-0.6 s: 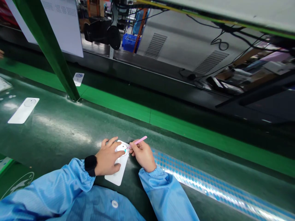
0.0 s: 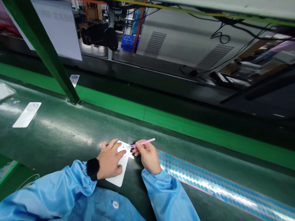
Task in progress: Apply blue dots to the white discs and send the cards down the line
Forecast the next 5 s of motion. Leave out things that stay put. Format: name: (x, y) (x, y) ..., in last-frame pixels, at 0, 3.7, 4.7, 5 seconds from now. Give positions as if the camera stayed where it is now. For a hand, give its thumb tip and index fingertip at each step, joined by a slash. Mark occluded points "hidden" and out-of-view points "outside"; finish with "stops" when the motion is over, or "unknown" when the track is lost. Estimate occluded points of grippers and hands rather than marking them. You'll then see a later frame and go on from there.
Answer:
pink tweezers: (143, 142) (163, 143) (155, 140) (154, 140)
white card with disc: (119, 166) (94, 87) stops
white card with disc: (27, 115) (78, 139) (124, 166) (125, 167)
left hand: (121, 165)/(125, 152) (75, 135)/(71, 119) (121, 160)/(125, 146) (122, 163)/(126, 150)
right hand: (136, 142)/(136, 144) (156, 141)/(156, 142) (146, 141)/(148, 144) (145, 141)/(148, 144)

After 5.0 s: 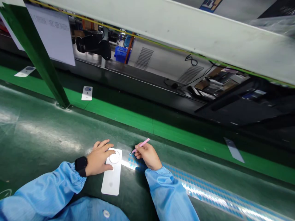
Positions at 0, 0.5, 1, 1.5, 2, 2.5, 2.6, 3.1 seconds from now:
pink tweezers: (141, 145) (140, 148) (132, 149) (131, 150) (131, 150) (131, 149) (131, 150) (136, 152)
left hand: (110, 169)/(115, 155) (112, 171)/(116, 158) (110, 168)/(115, 162) (111, 169)/(115, 162) (110, 168)/(115, 162) (109, 166)/(113, 163) (109, 167)/(115, 162) (111, 167)/(116, 161)
right hand: (133, 145)/(136, 149) (133, 146)/(135, 151) (123, 148)/(125, 153) (123, 148)/(124, 153) (122, 148)/(124, 154) (122, 149)/(124, 154) (122, 149)/(123, 154) (129, 150)/(128, 153)

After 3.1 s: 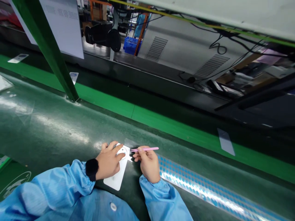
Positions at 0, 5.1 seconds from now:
white card with disc: (117, 169) (92, 91)
left hand: (118, 162)/(124, 156) (112, 126)/(108, 124)

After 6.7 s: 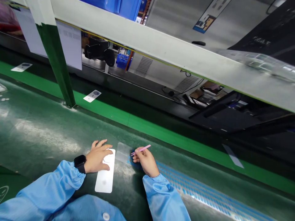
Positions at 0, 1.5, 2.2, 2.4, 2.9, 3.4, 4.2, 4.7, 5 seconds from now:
pink tweezers: (142, 150) (122, 147) (122, 148) (123, 148) (122, 148) (124, 149) stops
left hand: (108, 170)/(112, 157) (105, 168)/(109, 158) (105, 167)/(109, 160) (105, 167)/(109, 161) (105, 168)/(108, 163) (106, 168)/(109, 162) (103, 167)/(109, 161) stops
right hand: (133, 149)/(136, 151) (113, 148)/(117, 152) (112, 149)/(116, 152) (113, 149)/(116, 152) (113, 149)/(116, 153) (115, 149)/(117, 153) (118, 149)/(118, 151) stops

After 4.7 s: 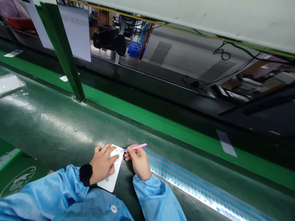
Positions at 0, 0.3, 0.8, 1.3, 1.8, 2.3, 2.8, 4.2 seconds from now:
white card with disc: (111, 171) (111, 171) (111, 171) (111, 171) (112, 171) (112, 170) (112, 170) (120, 103)
left hand: (112, 162)/(118, 158) (111, 162)/(117, 158) (111, 162)/(117, 158) (115, 164)/(117, 164) (115, 162)/(117, 165) (116, 163)/(116, 165) (112, 164)/(116, 162) (112, 126)/(109, 126)
right hand: (128, 146)/(128, 148) (127, 146)/(128, 148) (127, 146)/(128, 148) (127, 146)/(128, 148) (127, 146)/(128, 148) (128, 146)/(128, 148) (128, 146)/(128, 148) (137, 145)/(134, 146)

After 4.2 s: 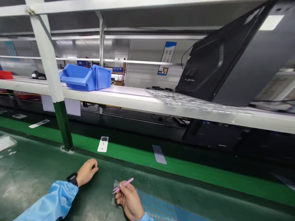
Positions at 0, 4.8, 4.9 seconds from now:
pink tweezers: (124, 185) (118, 194) (138, 186)
white card with disc: (159, 154) (89, 210) (84, 211)
left hand: (98, 168)/(95, 170) (90, 195)/(91, 191) (85, 196)/(92, 184)
right hand: (120, 184)/(120, 188) (109, 200)/(111, 202) (128, 190)/(129, 195)

